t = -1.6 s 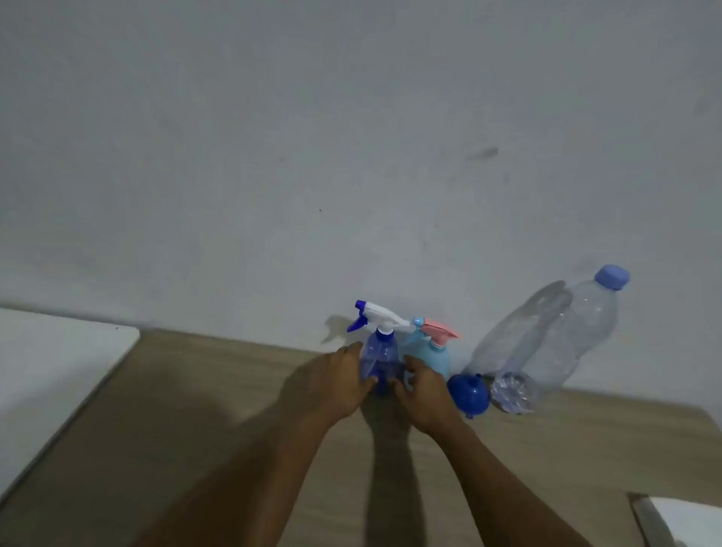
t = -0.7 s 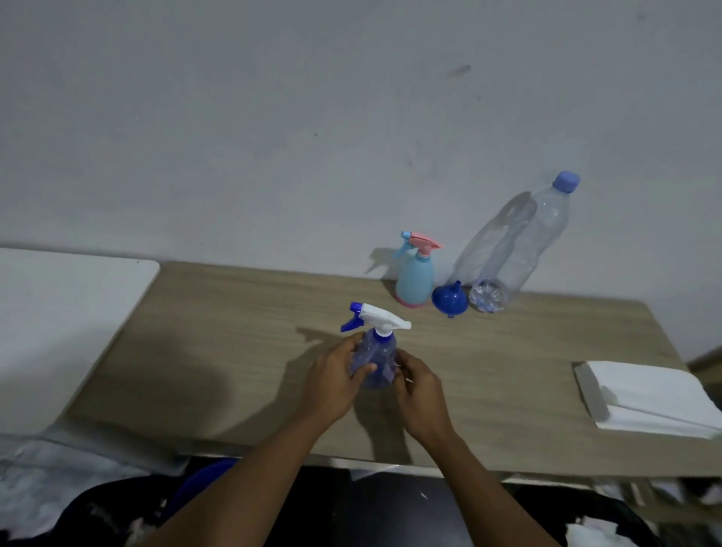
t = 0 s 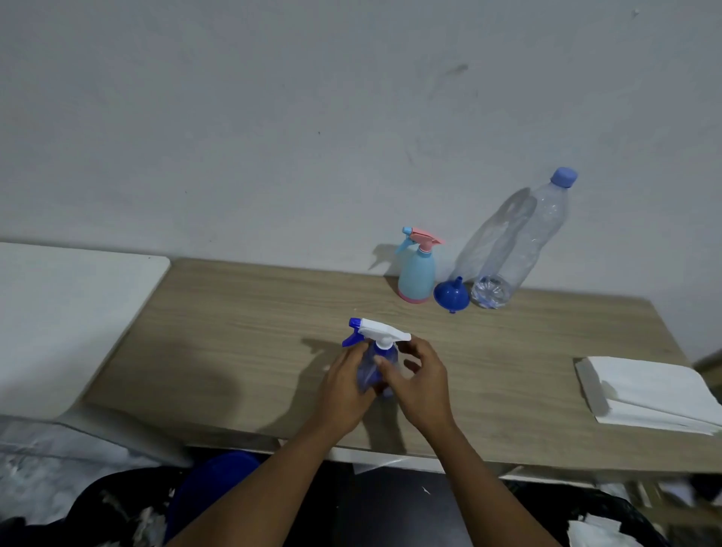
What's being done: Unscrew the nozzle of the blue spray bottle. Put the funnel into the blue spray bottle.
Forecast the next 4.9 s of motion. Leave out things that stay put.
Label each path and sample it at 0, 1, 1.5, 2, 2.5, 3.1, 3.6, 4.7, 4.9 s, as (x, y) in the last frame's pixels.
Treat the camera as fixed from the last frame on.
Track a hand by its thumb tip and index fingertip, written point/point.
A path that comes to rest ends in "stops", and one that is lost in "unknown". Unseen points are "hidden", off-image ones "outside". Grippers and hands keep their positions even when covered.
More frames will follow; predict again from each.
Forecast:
white and blue spray nozzle: (378, 332) (376, 331) (375, 329) (375, 330) (374, 327) (372, 326) (369, 324) (430, 346) (425, 351)
left hand: (382, 381)/(375, 342) (374, 371)/(370, 348) (376, 365)/(374, 353) (372, 370)/(371, 351) (374, 362)/(374, 353) (374, 364)/(373, 348) (374, 368)/(370, 344) (380, 371)/(371, 335) (380, 372)/(371, 335)
right hand: (380, 358)/(394, 337) (372, 350)/(387, 332) (380, 349)/(384, 332) (372, 348)/(386, 332) (379, 348)/(383, 330) (377, 344)/(382, 332) (380, 340)/(377, 331) (435, 355)/(439, 367) (433, 359)/(434, 371)

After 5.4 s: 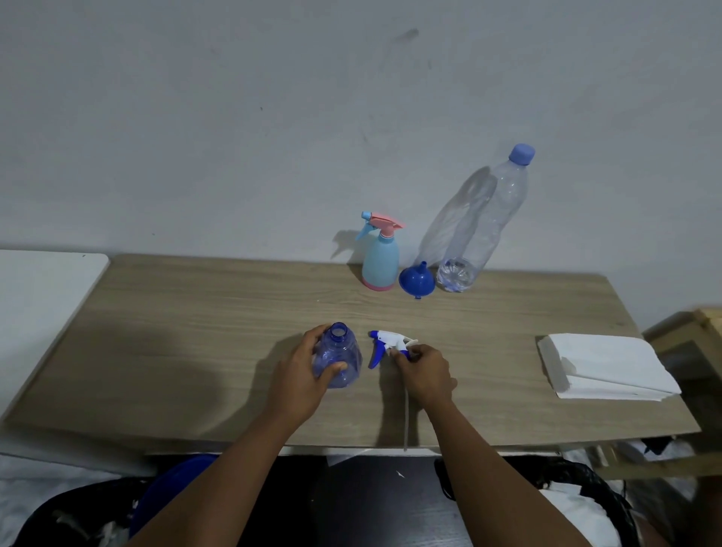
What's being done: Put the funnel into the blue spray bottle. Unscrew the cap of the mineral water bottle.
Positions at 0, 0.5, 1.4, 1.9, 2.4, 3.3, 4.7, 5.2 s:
translucent blue spray bottle body: (337, 355) (355, 336) (361, 350) (337, 369) (329, 381) (328, 379) (390, 370) (390, 370)
blue funnel: (416, 281) (416, 281) (421, 314) (369, 325) (342, 316) stops
clear mineral water bottle: (485, 222) (485, 222) (485, 222) (485, 222) (485, 222) (485, 222) (499, 266) (489, 314)
blue bottle cap: (521, 155) (521, 155) (521, 155) (521, 155) (521, 155) (521, 155) (559, 192) (547, 247)
left hand: (345, 364)/(331, 326) (345, 363)/(336, 326) (348, 364)/(334, 326) (339, 370)/(334, 331) (339, 372)/(333, 339) (347, 399)/(326, 373) (531, 259)/(500, 208) (538, 313)/(491, 253)
right hand: (396, 347)/(405, 350) (410, 292)/(429, 279) (412, 320)/(433, 307) (356, 342)/(382, 307) (314, 354)/(335, 273) (406, 328)/(423, 310) (560, 258)/(552, 234) (553, 303)/(545, 280)

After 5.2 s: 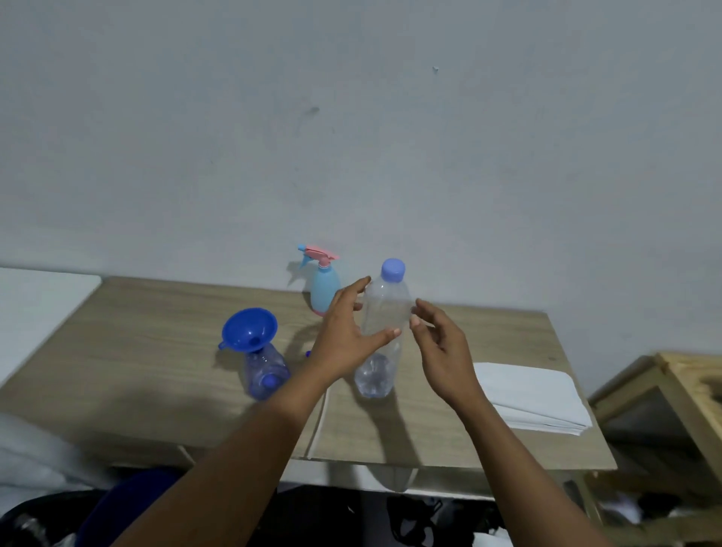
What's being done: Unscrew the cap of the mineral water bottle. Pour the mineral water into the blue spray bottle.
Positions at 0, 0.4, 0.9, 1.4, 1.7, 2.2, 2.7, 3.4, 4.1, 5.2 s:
clear mineral water bottle: (382, 333) (380, 338) (380, 338) (379, 335) (379, 335) (384, 330) (385, 328) (377, 326) (308, 334) (361, 348)
blue bottle cap: (393, 270) (395, 270) (394, 270) (390, 266) (391, 265) (434, 281) (402, 418) stops
left hand: (400, 328)/(369, 277) (407, 315)/(381, 276) (404, 316)/(380, 277) (402, 312)/(377, 273) (407, 311)/(377, 272) (406, 313)/(379, 270) (405, 315)/(378, 273) (354, 292)/(332, 256) (258, 359)/(236, 311) (253, 355)/(238, 314)
right hand: (414, 320)/(415, 302) (377, 270)/(396, 262) (381, 273)/(400, 241) (382, 270)/(396, 240) (385, 268)/(397, 243) (430, 283)/(436, 281) (400, 428)/(399, 422) (361, 324)/(398, 285) (285, 341)/(300, 286) (305, 347)/(301, 290)

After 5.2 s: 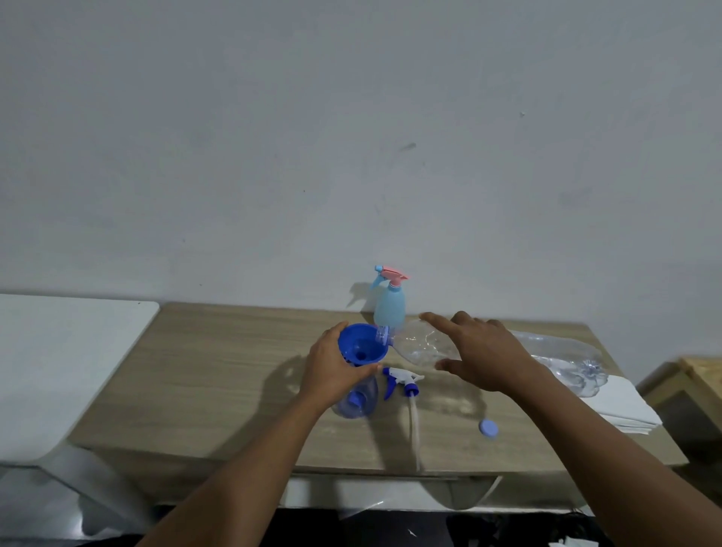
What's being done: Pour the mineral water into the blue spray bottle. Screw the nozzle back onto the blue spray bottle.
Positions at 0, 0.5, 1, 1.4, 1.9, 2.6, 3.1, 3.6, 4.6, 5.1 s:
blue funnel: (362, 345) (365, 347) (365, 346) (365, 346) (367, 346) (370, 345) (369, 345) (367, 336) (437, 412) (428, 411)
clear mineral water bottle: (493, 354) (501, 347) (506, 339) (497, 346) (485, 332) stops
left hand: (383, 366)/(359, 330) (386, 367)/(360, 328) (385, 366)/(358, 326) (385, 369)/(361, 329) (384, 367)/(355, 325) (384, 369)/(351, 326) (385, 377)/(345, 319) (364, 378)/(359, 365) stops
right hand: (432, 356)/(424, 305) (436, 353)/(425, 301) (439, 350)/(425, 299) (436, 351)/(428, 299) (464, 321)/(496, 281) (476, 333)/(513, 310) (417, 345)/(440, 320) (352, 364)/(378, 314) (430, 436)/(441, 400) (414, 384)/(414, 378)

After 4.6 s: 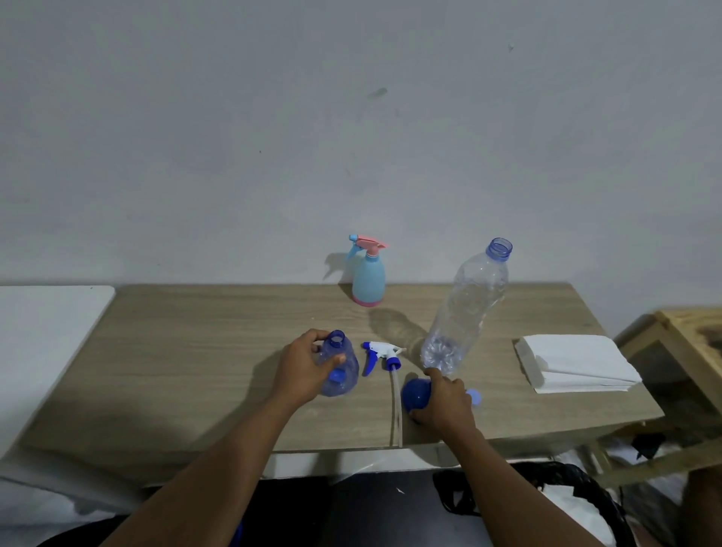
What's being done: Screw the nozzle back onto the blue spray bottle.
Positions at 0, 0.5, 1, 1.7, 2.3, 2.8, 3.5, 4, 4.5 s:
white and blue spray nozzle: (382, 351) (380, 348) (374, 307) (331, 242) (323, 319) (324, 321) (333, 318) stops
left hand: (344, 358)/(334, 337) (343, 358)/(334, 339) (344, 361)/(333, 341) (344, 355)/(335, 339) (333, 359)/(337, 342) stops
right hand: (413, 411)/(424, 373) (395, 359)/(396, 353) (381, 325)/(394, 313) (342, 268)/(365, 237) (328, 340)/(363, 310) (326, 343)/(352, 319) (331, 345)/(337, 327) (335, 351)/(345, 334) (331, 341)/(333, 331)

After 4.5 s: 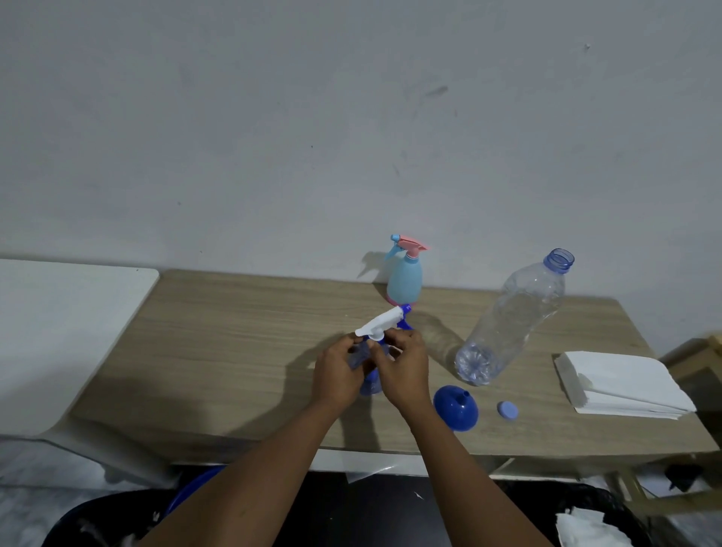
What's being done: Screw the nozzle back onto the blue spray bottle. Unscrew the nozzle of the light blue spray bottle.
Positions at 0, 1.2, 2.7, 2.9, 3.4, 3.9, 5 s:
translucent blue spray bottle body: (368, 369) (366, 368) (453, 421) (439, 396) (356, 279) (348, 280) (355, 279)
white and blue spray nozzle: (381, 323) (382, 322) (404, 336) (411, 308) (358, 240) (345, 237) (351, 237)
left hand: (369, 355)/(368, 341) (373, 365)/(370, 337) (334, 423)/(291, 371) (334, 423)/(290, 368) (331, 427)/(290, 364) (330, 428)/(289, 364) (410, 282)/(397, 262)
right hand: (371, 341)/(375, 331) (367, 340)/(371, 338) (392, 317)/(398, 342) (401, 303)/(410, 312) (367, 250)/(363, 255) (356, 245)/(355, 236) (426, 279)/(426, 268)

